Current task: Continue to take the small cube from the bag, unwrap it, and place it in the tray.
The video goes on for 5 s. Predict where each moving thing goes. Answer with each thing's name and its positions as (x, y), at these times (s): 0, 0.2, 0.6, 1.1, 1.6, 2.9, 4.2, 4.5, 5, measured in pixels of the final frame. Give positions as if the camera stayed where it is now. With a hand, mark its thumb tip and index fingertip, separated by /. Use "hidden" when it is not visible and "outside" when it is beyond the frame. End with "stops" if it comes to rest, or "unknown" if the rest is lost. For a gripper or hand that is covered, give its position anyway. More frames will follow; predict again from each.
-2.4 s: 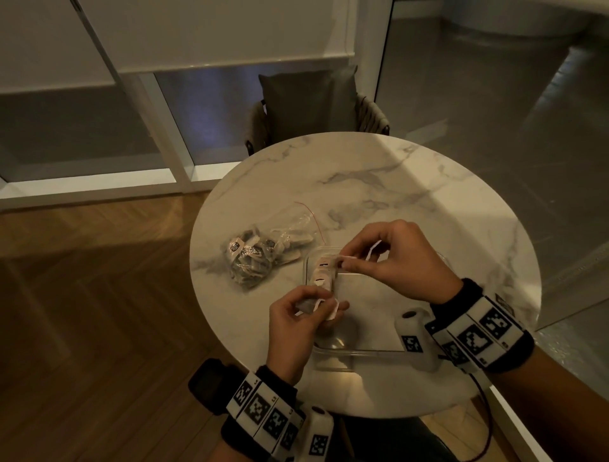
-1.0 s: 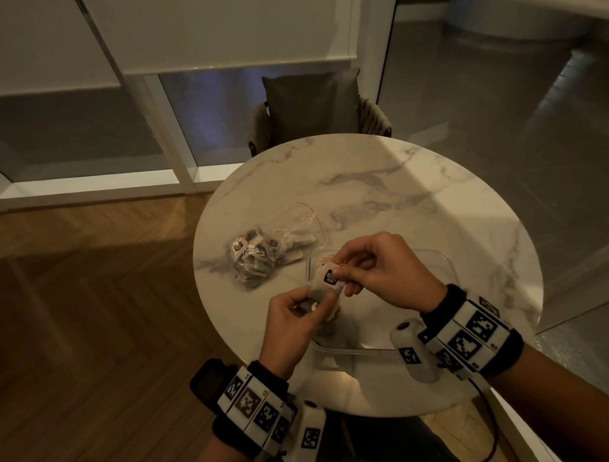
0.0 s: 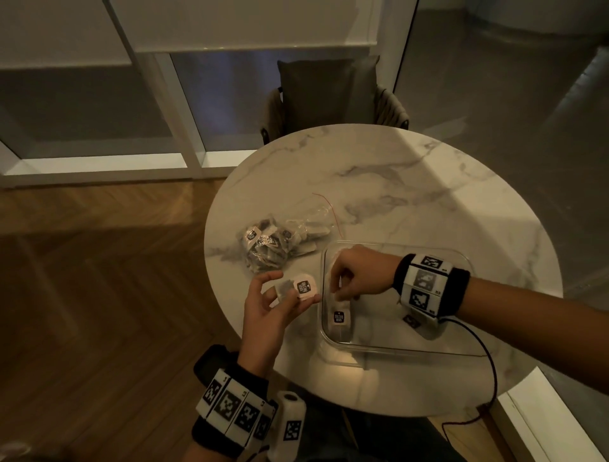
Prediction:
small white tagged cube: (299, 288) (317, 282) (370, 268) (365, 266) (368, 272) (366, 268) (370, 260) stops
left hand: (294, 290)/(284, 272) (311, 286)/(297, 271) (356, 304)/(339, 271) (358, 279)/(355, 269) (355, 283)/(354, 275) (328, 313)/(318, 295) (293, 247)/(283, 221) (299, 260)/(299, 228) (295, 262)/(295, 225)
right hand: (334, 295)/(335, 293) (321, 261)/(332, 283) (371, 267)/(370, 267) (368, 266)/(368, 263) (369, 270)/(368, 267) (372, 260)/(368, 256) (332, 204)/(314, 203) (326, 252)/(301, 234) (311, 266)/(295, 241)

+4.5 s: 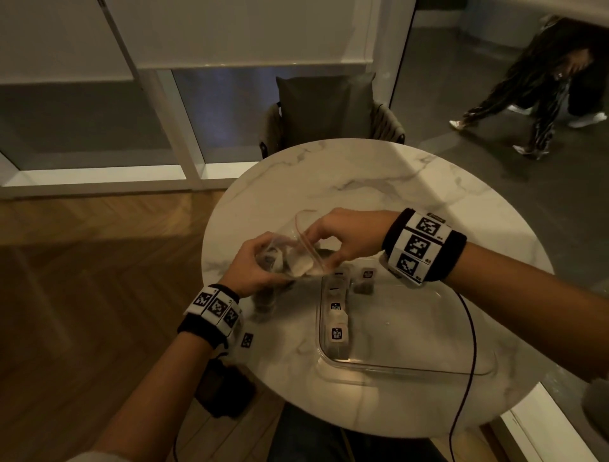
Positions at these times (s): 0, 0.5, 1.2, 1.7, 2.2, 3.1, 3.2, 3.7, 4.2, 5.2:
clear plastic bag of cubes: (284, 261) (284, 267) (281, 265) (289, 256) (274, 273) stops
small white tagged cube: hidden hidden hidden hidden hidden hidden (366, 296) (383, 288) (384, 292) (365, 283)
left hand: (297, 277)/(297, 244) (292, 279)/(292, 241) (291, 279)/(290, 245) (313, 233)/(303, 215) (342, 259)/(367, 259) (354, 277)/(376, 294) (351, 274)/(373, 287) (365, 294)/(363, 293) (365, 299)/(364, 295) (323, 273)/(335, 280)
right hand: (323, 268)/(299, 250) (309, 283)/(292, 257) (345, 224)/(344, 219) (369, 226)/(365, 218) (342, 286)/(344, 274) (354, 325)/(365, 316) (362, 307)/(369, 304) (386, 283)/(386, 280) (373, 296)/(372, 289) (373, 285)/(376, 281)

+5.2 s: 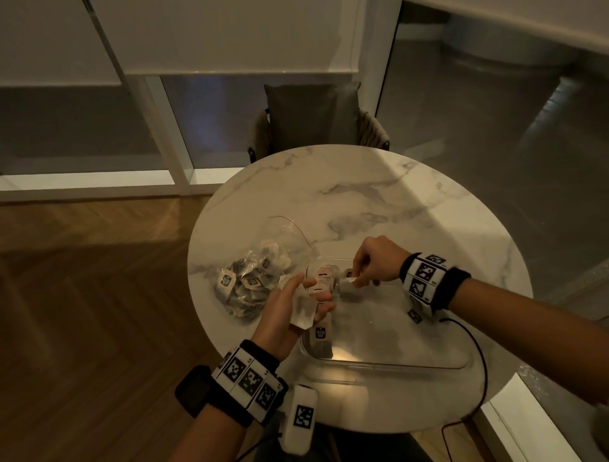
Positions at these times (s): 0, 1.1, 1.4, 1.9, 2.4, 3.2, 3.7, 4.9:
small white tagged cube: (347, 283) hidden hidden hidden (359, 288) (359, 288) hidden hidden
small white tagged cube: hidden hidden (337, 276) (351, 281) (369, 258) (370, 269) (364, 278) (357, 289)
left hand: (306, 273)/(318, 280) (318, 266)/(358, 284) (341, 286)/(354, 292) (338, 272)/(356, 276) (318, 272)/(329, 283) (356, 278)/(357, 272) (350, 285)/(347, 277) (346, 284)/(346, 288)
right hand: (355, 285)/(358, 281) (322, 280)/(323, 277) (333, 269)/(335, 268) (354, 273)/(356, 278) (371, 259)/(370, 265) (364, 265)/(363, 265) (357, 275)/(355, 275) (365, 277)/(365, 273)

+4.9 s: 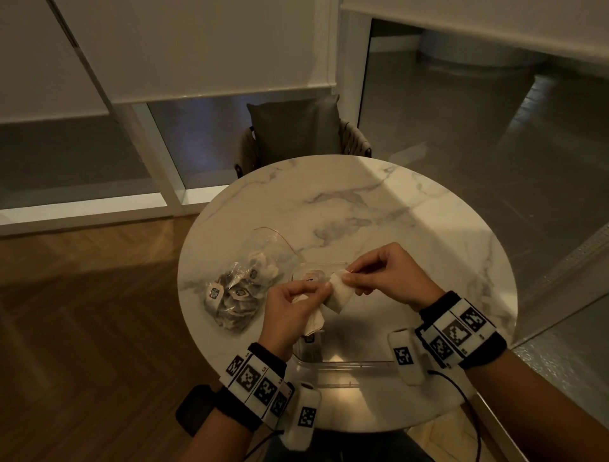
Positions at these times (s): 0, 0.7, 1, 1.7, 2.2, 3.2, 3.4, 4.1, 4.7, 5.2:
small white tagged cube: hidden hidden hidden (328, 291) (337, 293) (339, 281) (340, 281) (332, 274) (331, 260) (334, 299)
small white tagged cube: hidden hidden hidden (307, 287) (308, 300) (301, 284) (302, 284) (299, 285) (296, 304) (283, 297)
left hand: (327, 286)/(328, 290) (284, 313)/(298, 310) (292, 310)/(299, 290) (310, 285)/(312, 289) (301, 286)/(306, 285) (320, 275)/(329, 279) (320, 277)/(327, 281) (315, 272)/(322, 282) (290, 262)/(308, 274) (285, 299)/(285, 279)
right hand: (345, 278)/(345, 274) (341, 289)/(340, 283) (336, 285)/(335, 273) (335, 292)/(339, 286) (342, 282)/(348, 279) (329, 284)/(333, 279) (329, 284)/(334, 279) (335, 270)/(336, 268) (335, 260)/(341, 256) (336, 301)/(336, 293)

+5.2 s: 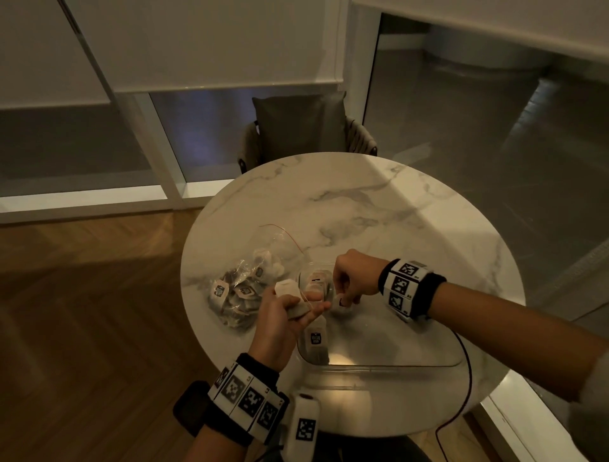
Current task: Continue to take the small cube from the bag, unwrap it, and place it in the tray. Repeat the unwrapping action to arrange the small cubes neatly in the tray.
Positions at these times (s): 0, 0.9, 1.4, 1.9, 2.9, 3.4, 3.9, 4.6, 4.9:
clear plastic bag of cubes: (249, 282) (249, 282) (249, 282) (249, 282) (249, 282) (249, 282) (249, 282) (262, 270) (258, 271)
small white tagged cube: (291, 297) (310, 289) (343, 280) (357, 302) (346, 303) (355, 307) (346, 307) (347, 316) (347, 316)
left hand: (293, 300)/(294, 278) (312, 288)/(319, 282) (325, 292)/(321, 274) (338, 304)/(339, 294) (336, 299)/(348, 309) (302, 333)/(293, 311) (302, 336)/(295, 314) (269, 294)/(235, 263) (252, 288)/(233, 267)
right hand: (344, 302)/(344, 294) (330, 266)/(331, 264) (348, 286)/(356, 277) (349, 304)/(348, 298) (355, 298)/(357, 291) (351, 304)/(352, 298) (348, 298)/(344, 290) (331, 297)/(327, 284) (326, 259)/(323, 248)

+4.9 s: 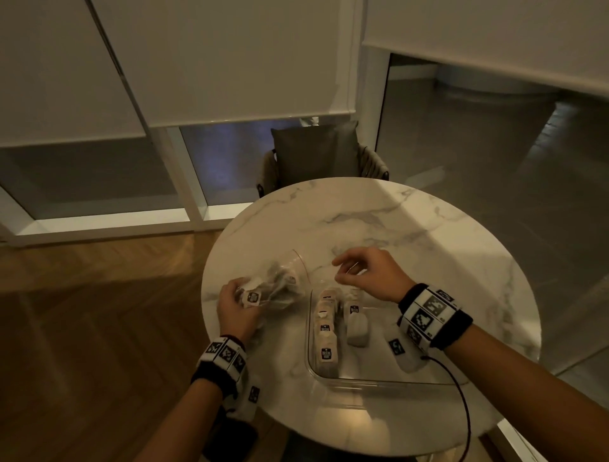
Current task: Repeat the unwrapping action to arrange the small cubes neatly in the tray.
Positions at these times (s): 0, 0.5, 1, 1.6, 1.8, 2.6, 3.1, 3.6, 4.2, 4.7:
clear plastic bag of cubes: (273, 288) (271, 292) (269, 294) (283, 285) (287, 284) (261, 285) (253, 294) (271, 304) (259, 323) (257, 328)
left hand: (267, 304)/(250, 283) (264, 309)/(246, 285) (267, 306)/(250, 285) (292, 302)/(263, 254) (299, 301)/(275, 260) (282, 282)/(259, 251) (264, 301)/(242, 267) (298, 321)/(261, 280) (297, 343)/(256, 286) (279, 341)/(258, 303)
right hand: (336, 276)/(333, 266) (303, 274)/(292, 268) (295, 278)/(292, 284) (303, 274)/(291, 269) (306, 278)/(298, 278) (267, 258)/(255, 261) (271, 281)/(253, 261) (282, 308)/(281, 280) (268, 336)/(253, 313) (268, 316)/(271, 314)

